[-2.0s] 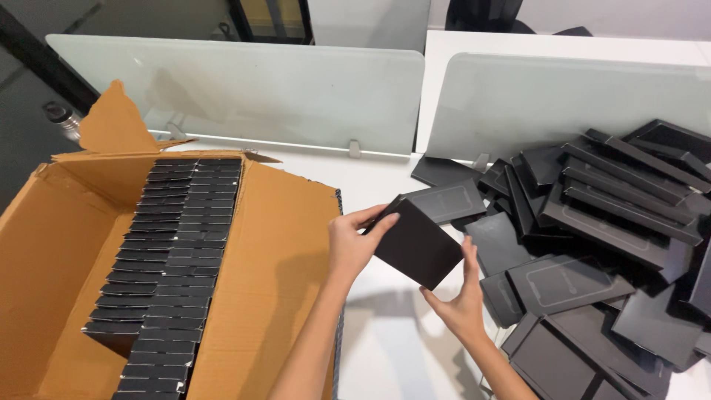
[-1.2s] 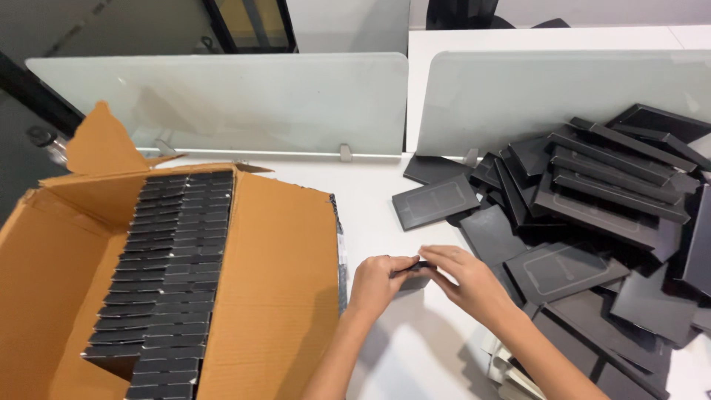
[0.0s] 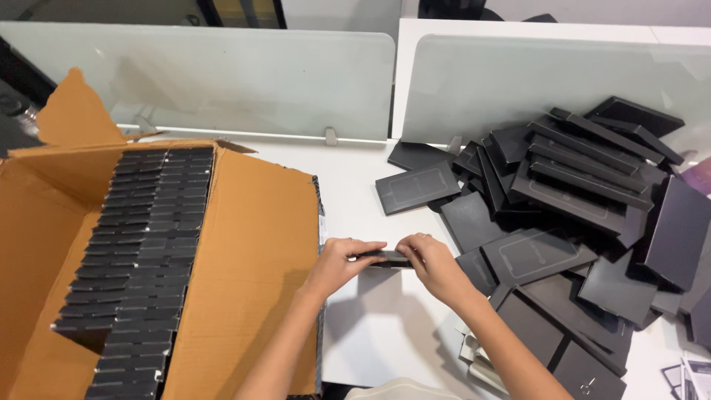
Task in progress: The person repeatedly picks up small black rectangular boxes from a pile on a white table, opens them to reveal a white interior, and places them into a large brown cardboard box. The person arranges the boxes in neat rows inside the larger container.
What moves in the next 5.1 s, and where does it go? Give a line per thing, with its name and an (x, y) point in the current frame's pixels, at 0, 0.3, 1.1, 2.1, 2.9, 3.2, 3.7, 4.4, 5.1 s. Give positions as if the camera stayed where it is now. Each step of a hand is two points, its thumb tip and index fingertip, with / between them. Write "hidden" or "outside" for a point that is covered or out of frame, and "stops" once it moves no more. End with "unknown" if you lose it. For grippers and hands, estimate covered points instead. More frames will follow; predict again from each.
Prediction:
left hand: (380, 261)/(382, 243) (375, 247)/(380, 243) (363, 242)/(370, 235) (361, 248)/(372, 236) (360, 251)/(371, 237) (361, 249)/(371, 236) (358, 249)/(369, 239) (357, 251)/(369, 237) (368, 255)/(370, 244)
right hand: (402, 248)/(400, 248) (404, 253)/(404, 236) (406, 253)/(398, 231) (422, 258)/(408, 254) (415, 259)/(399, 268) (418, 257)/(389, 253) (413, 260)/(399, 258) (418, 252)/(407, 245) (414, 262)/(409, 254)

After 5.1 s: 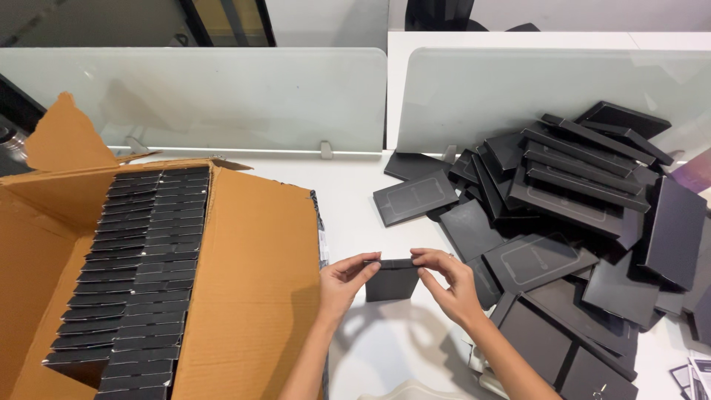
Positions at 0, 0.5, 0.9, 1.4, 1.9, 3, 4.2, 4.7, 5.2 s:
slim black box: (391, 280) (388, 279) (390, 274) (98, 332) (67, 376) (77, 384) stops
slim black box: (414, 198) (414, 198) (414, 198) (414, 198) (414, 198) (414, 198) (402, 208) (397, 263) (385, 291)
left hand: (375, 266)/(375, 254) (373, 268)/(373, 259) (377, 283)/(358, 249) outside (14, 382)/(50, 382) (364, 249)/(351, 234) (425, 231)/(382, 179) (340, 239)/(340, 238) (376, 289)/(374, 271)
right hand: (422, 271)/(416, 263) (417, 271)/(412, 263) (407, 274)/(413, 261) (183, 312)/(195, 297) (82, 349)/(91, 330) (400, 273)/(406, 251) (446, 268)/(458, 236) (437, 288)/(442, 269) (393, 289)/(386, 272)

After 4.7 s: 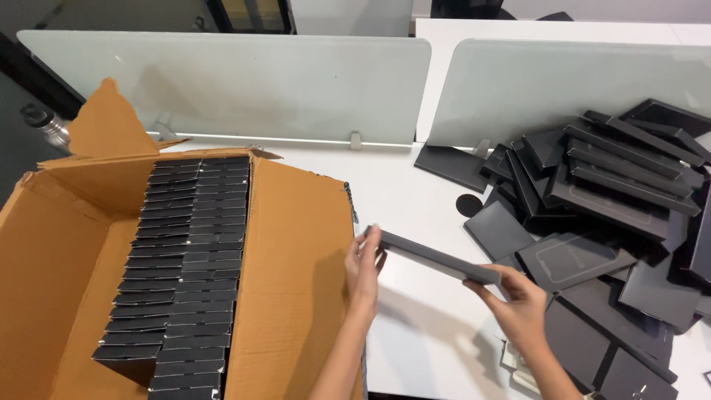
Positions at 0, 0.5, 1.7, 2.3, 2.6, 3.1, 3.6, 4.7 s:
slim black box: (433, 258) (423, 285) (415, 271) (416, 268) (419, 268) (420, 268) (417, 267) (413, 268)
left hand: (377, 233)/(372, 231) (413, 283)/(411, 265) (406, 255)/(406, 243) (394, 262)/(406, 242) (396, 267)/(408, 247) (396, 264)/(406, 245) (391, 260)/(405, 243) (390, 259)/(406, 244)
right hand: (472, 285)/(478, 266) (431, 284)/(424, 267) (435, 269)/(434, 254) (442, 263)/(437, 246) (439, 270)/(445, 250) (448, 260)/(441, 250) (456, 271)/(428, 264) (453, 273)/(425, 269)

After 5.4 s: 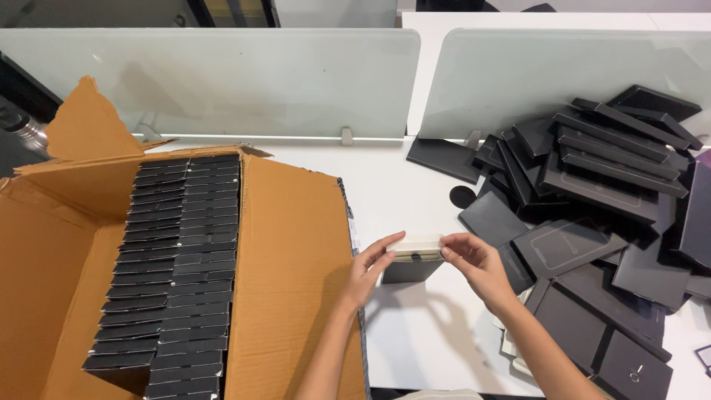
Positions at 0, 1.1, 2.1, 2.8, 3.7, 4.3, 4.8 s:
slim black box: (412, 264) (411, 265) (107, 311) (115, 392) stops
left hand: (392, 251)/(402, 234) (399, 262)/(399, 249) outside outside/(93, 385) (442, 280)/(435, 271) (521, 220)/(486, 211) (569, 159)/(542, 178)
right hand: (444, 252)/(441, 241) (442, 259)/(436, 249) (157, 275)/(175, 258) (144, 352)/(149, 344) (536, 319)/(543, 305) (654, 240)/(680, 232) (641, 131)/(692, 110)

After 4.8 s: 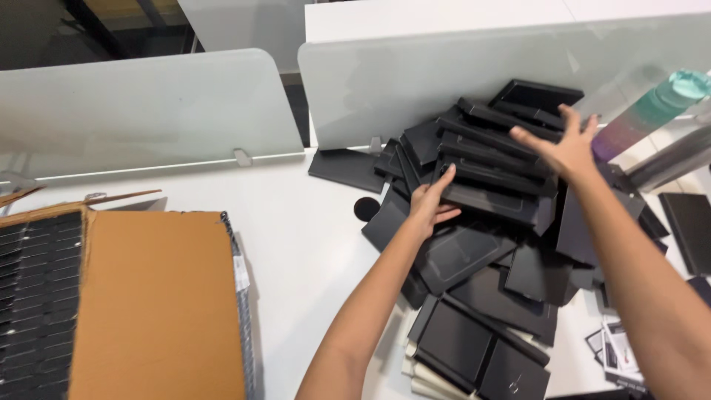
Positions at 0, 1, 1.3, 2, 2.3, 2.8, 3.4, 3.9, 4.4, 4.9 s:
slim black box: (489, 201) (334, 267) (309, 290) (253, 341) (254, 357) (243, 355) (243, 366) (236, 376) (243, 362) (248, 355)
stack of slim black boxes: (500, 150) (343, 207) (318, 224) (295, 234) stops
left hand: (451, 170)/(439, 185) (311, 247)/(317, 248) (279, 275)/(283, 273) (224, 319)/(213, 305) (239, 318)/(247, 313) (233, 329)/(235, 305) (270, 353)/(271, 329) (250, 364)/(253, 328) (260, 315)/(266, 311) (260, 341)/(262, 314)
right hand: (518, 135)/(569, 107) (353, 260)/(354, 226) (339, 283)/(339, 245) (319, 396)/(306, 353) (313, 376)/(294, 358) (344, 334)/(357, 312) (287, 350)/(279, 327) (283, 345)/(290, 334) (276, 353)/(274, 331) (294, 335)/(287, 320)

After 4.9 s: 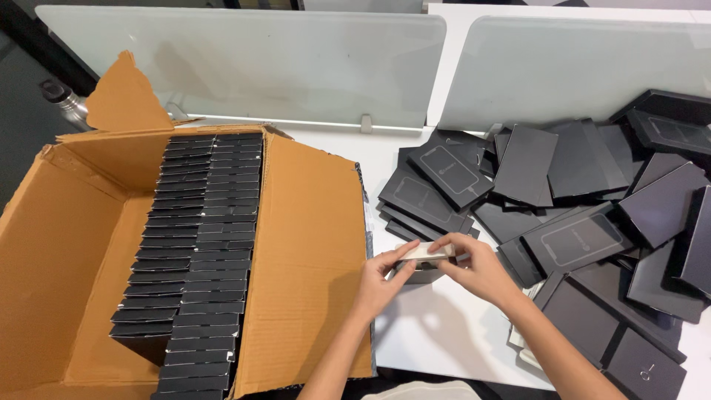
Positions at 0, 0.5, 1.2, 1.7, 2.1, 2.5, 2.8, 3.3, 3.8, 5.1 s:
left hand: (414, 263)/(416, 242) (399, 259)/(413, 244) (392, 254)/(411, 242) (392, 255)/(411, 242) (390, 258)/(411, 244) (407, 265)/(411, 241) (409, 264)/(409, 242) (408, 261)/(405, 239) (409, 262)/(408, 239) (402, 270)/(401, 249)
right hand: (442, 265)/(435, 252) (455, 259)/(442, 257) (453, 267)/(433, 286) (459, 268)/(429, 264) (455, 271)/(430, 269) (452, 269)/(430, 268) (451, 273)/(432, 272) (450, 272)/(430, 272) (452, 275)/(419, 266) (443, 262)/(438, 253)

